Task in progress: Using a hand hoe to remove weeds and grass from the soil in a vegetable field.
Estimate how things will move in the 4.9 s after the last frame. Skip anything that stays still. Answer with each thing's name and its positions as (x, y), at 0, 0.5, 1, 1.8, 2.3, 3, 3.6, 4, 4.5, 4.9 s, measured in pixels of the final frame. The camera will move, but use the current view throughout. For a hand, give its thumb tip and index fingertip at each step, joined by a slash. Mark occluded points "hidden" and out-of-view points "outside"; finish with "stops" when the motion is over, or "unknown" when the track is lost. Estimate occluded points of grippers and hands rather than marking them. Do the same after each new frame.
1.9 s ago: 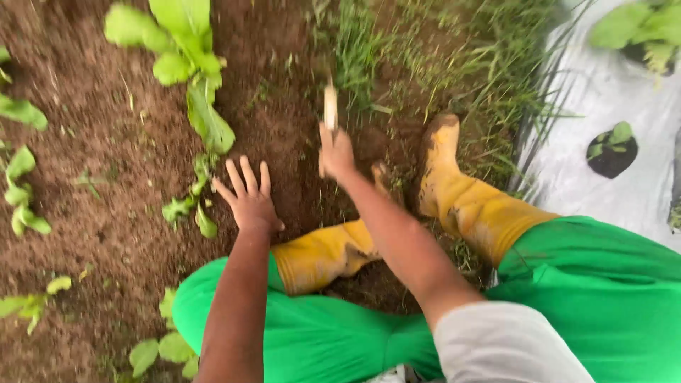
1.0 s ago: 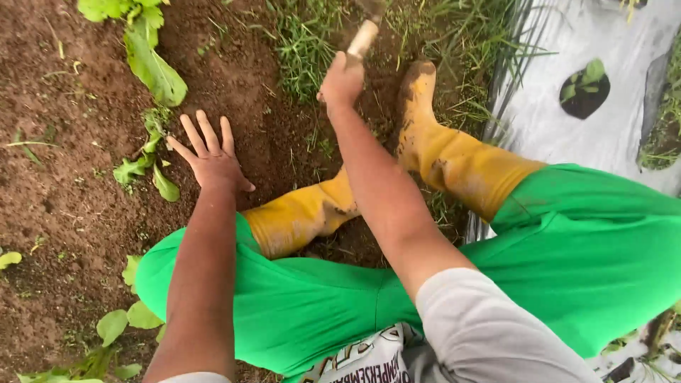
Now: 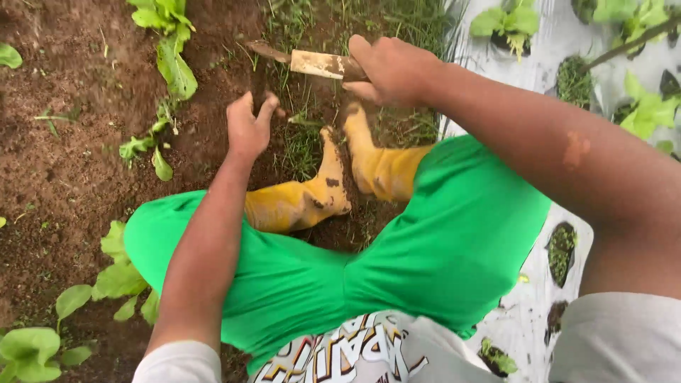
hand hoe with wooden handle: (309, 63) (384, 31) (360, 40) (331, 63) (330, 48) (344, 68) (328, 55) (339, 38) (331, 50) (319, 61)
left hand: (275, 102)/(279, 108) (312, 133)/(302, 123) (317, 129)/(305, 116) (307, 126)/(301, 121) (282, 101)/(289, 107) (313, 87)/(295, 67) (315, 156)/(311, 134) stops
right hand: (348, 89)/(364, 70) (372, 56)/(373, 68) (365, 53)/(362, 66) (343, 70)/(345, 81) (337, 61)/(342, 72) (351, 84)/(356, 91) (337, 68)/(339, 81) (339, 60)/(338, 71) (343, 63)/(344, 75) (336, 67)/(337, 80)

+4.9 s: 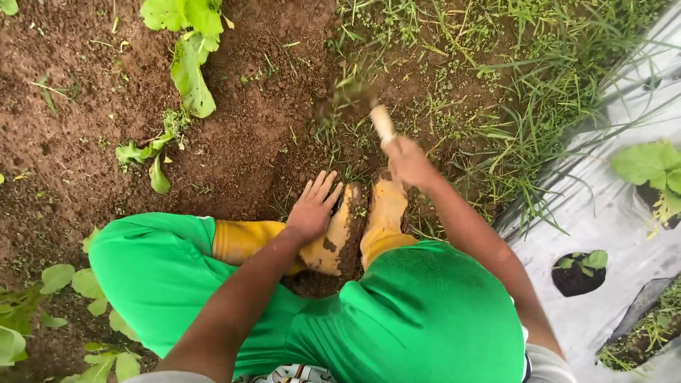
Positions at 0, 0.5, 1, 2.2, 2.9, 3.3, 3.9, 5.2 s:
hand hoe with wooden handle: (380, 116) (373, 136) (366, 144) (466, 117) (437, 170) (438, 198) (456, 201) (446, 163)
left hand: (331, 213)/(342, 187) (336, 203)/(337, 183) (331, 186)/(319, 158) (350, 184)/(346, 156) (356, 193)/(356, 163) stops
right hand: (397, 137)/(392, 149) (389, 147)/(393, 156) (387, 153)/(389, 166) (439, 154)/(432, 168) (438, 186)/(434, 199) (437, 210)/(432, 218) (446, 224)/(433, 228) (443, 179)/(433, 190)

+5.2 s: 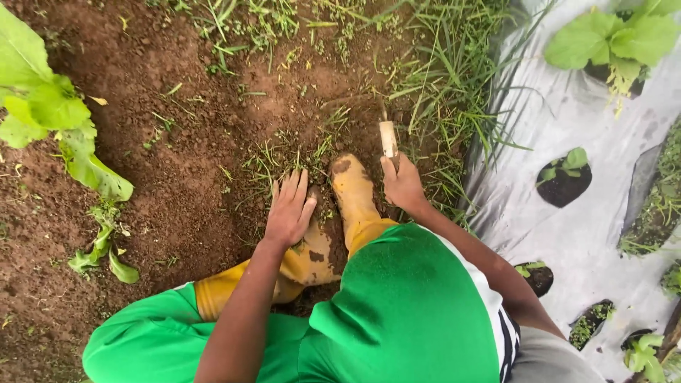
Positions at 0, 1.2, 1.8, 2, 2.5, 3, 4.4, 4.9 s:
hand hoe with wooden handle: (386, 130) (320, 47) (291, 77) (301, 55) (302, 70) (301, 27) (310, 144) (259, 79)
left hand: (315, 195)/(306, 167) (305, 189)/(284, 162) (294, 204)/(281, 174) (293, 221)/(281, 182) (290, 225)/(282, 180) (288, 230)/(277, 179) (281, 206)/(272, 185) (304, 217)/(288, 190)
right hand: (390, 148)/(386, 162) (327, 94)/(327, 99) (305, 103)/(304, 117) (300, 93)/(299, 106) (302, 108)/(305, 120) (294, 78)/(292, 88) (329, 152)/(343, 158) (285, 113)/(302, 116)

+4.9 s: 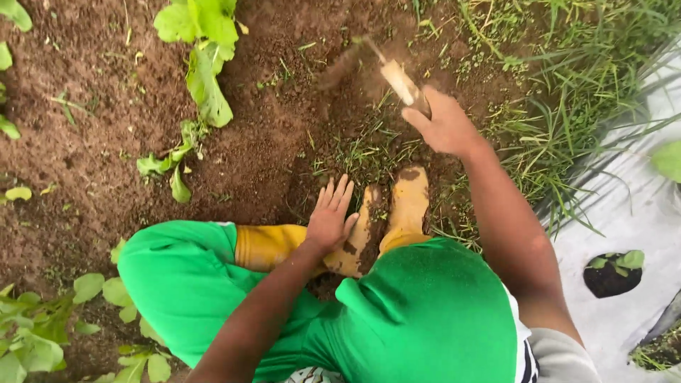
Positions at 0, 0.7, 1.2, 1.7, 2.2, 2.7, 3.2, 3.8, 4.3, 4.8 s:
hand hoe with wooden handle: (393, 73) (357, 67) (357, 140) (498, 117) (511, 99) (547, 83) (458, 97) (475, 16) outside outside
left hand: (357, 211)/(353, 180) (355, 213)/(353, 182) (353, 211)/(353, 182) (364, 192)/(363, 162) (360, 194)/(361, 158) (351, 208)/(362, 162) (351, 207)/(363, 159) (352, 206)/(361, 163) (344, 192)/(362, 164) (349, 209)/(360, 163)
right hand: (400, 113)/(412, 122) (362, 107)/(363, 107) (377, 154)/(383, 161) (476, 138)/(473, 140) (483, 120)/(476, 127) (494, 115)/(485, 124) (453, 129)/(450, 137) (442, 67)/(443, 64) (460, 16)/(454, 17) (442, 11)/(431, 20)

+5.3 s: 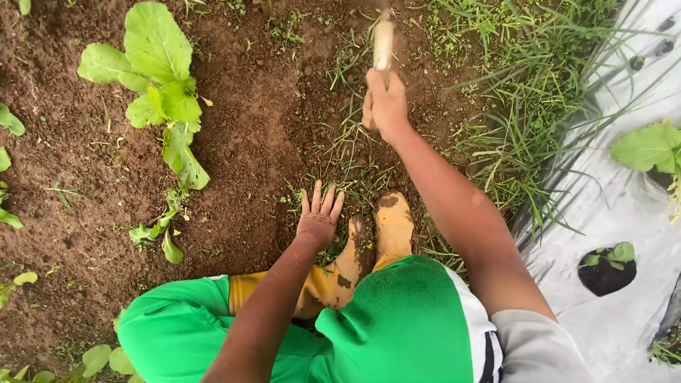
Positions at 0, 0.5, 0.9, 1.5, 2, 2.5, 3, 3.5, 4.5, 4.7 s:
hand hoe with wooden handle: (383, 36) (370, 38) (359, 65) (442, 51) (417, 78) (415, 59) (399, 86) (437, 29) (423, 105) (516, 75)
right hand: (368, 76)/(362, 88) (366, 79)/(363, 88) (361, 99)/(361, 107) (407, 90)/(406, 93) (406, 116)/(407, 124) (400, 89)/(397, 93) (394, 120)/(388, 125) (421, 66)/(405, 92) (423, 124)/(414, 133) (472, 100)/(460, 99)

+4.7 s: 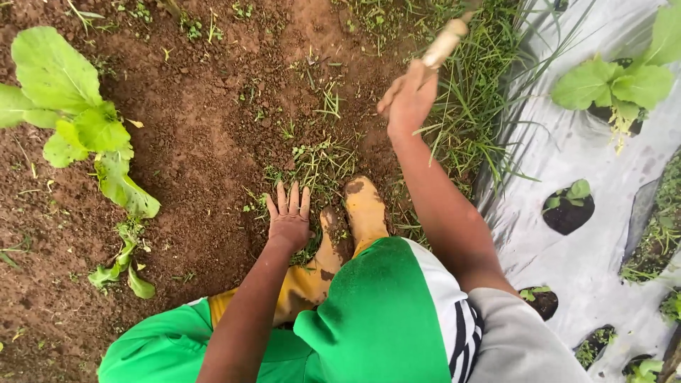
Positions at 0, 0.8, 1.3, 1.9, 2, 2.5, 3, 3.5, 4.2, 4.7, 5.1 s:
hand hoe with wooden handle: (448, 38) (383, 73) (390, 96) (388, 138) (408, 110) (397, 173) (422, 57) (419, 41) (356, 133) (395, 12) (383, 47)
right hand: (411, 71)/(400, 72) (376, 102)/(369, 113) (381, 116)/(373, 123) (386, 158)/(384, 171) (400, 134)/(394, 145) (398, 194)/(396, 207) (402, 83)/(390, 97) (408, 57)/(407, 70) (369, 152)/(371, 164) (378, 20)/(376, 24) (367, 85)/(365, 85)

